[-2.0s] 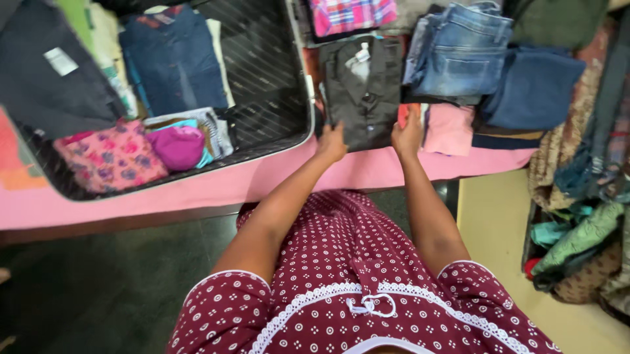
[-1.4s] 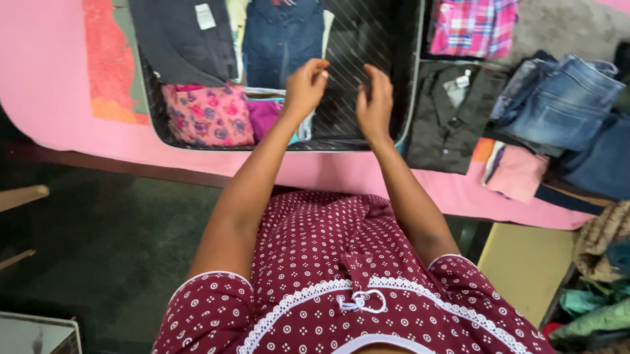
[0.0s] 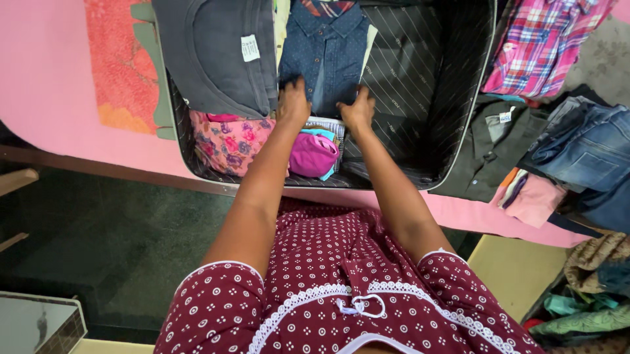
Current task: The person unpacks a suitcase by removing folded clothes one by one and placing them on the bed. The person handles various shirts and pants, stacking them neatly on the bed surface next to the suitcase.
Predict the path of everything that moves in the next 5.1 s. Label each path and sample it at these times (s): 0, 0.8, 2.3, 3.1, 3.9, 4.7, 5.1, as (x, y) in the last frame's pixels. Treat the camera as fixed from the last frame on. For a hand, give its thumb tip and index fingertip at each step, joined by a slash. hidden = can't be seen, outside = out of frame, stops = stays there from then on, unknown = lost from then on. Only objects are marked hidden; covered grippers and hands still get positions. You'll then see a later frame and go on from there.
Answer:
blue denim shirt: (324, 57) (322, 44) (492, 148) (500, 148) (474, 136) (502, 145) (502, 145)
cream collared shirt: (369, 44) (369, 44) (369, 44) (369, 44) (369, 44) (369, 44) (318, 45)
left hand: (309, 104)/(300, 75) (314, 95)/(310, 63) (467, 127)/(457, 101) (488, 119)/(498, 83) (429, 160)/(439, 149) (374, 120)/(377, 98) (301, 83)/(291, 65)
right hand: (338, 105)/(359, 88) (345, 63)/(351, 72) (488, 178)/(492, 148) (506, 163)/(507, 146) (468, 153)/(486, 130) (420, 119)/(423, 103) (342, 94)/(347, 79)

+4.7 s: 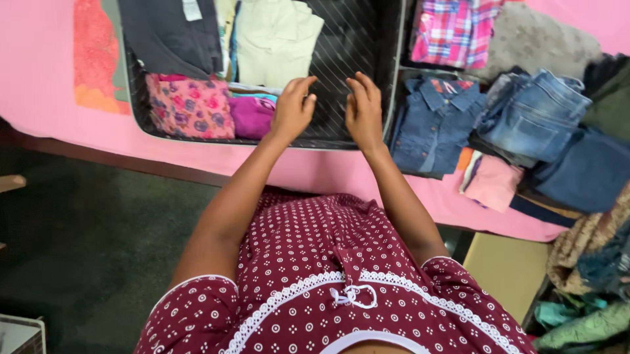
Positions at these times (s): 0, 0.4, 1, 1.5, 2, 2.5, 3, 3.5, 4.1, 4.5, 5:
cream collared shirt: (276, 41) (271, 41) (282, 35) (276, 31) (333, 74) (483, 66) (425, 105) (435, 103) (421, 103) stops
left hand: (312, 98)/(313, 78) (262, 79)/(253, 64) (275, 74)/(247, 47) (273, 51)/(272, 40) (318, 87)/(309, 52) (452, 54)/(459, 28) (384, 144)/(376, 109) (383, 146)/(378, 108) (352, 141)/(353, 124) (320, 111)/(323, 100) (381, 94)/(384, 85)
right hand: (352, 96)/(351, 79) (299, 89)/(304, 75) (296, 77)/(304, 75) (309, 51)/(302, 50) (362, 92)/(351, 86) (497, 65)/(491, 51) (426, 150)/(426, 145) (426, 151)/(443, 134) (384, 125)/(394, 109) (350, 104)/(356, 90) (410, 133)/(415, 125)

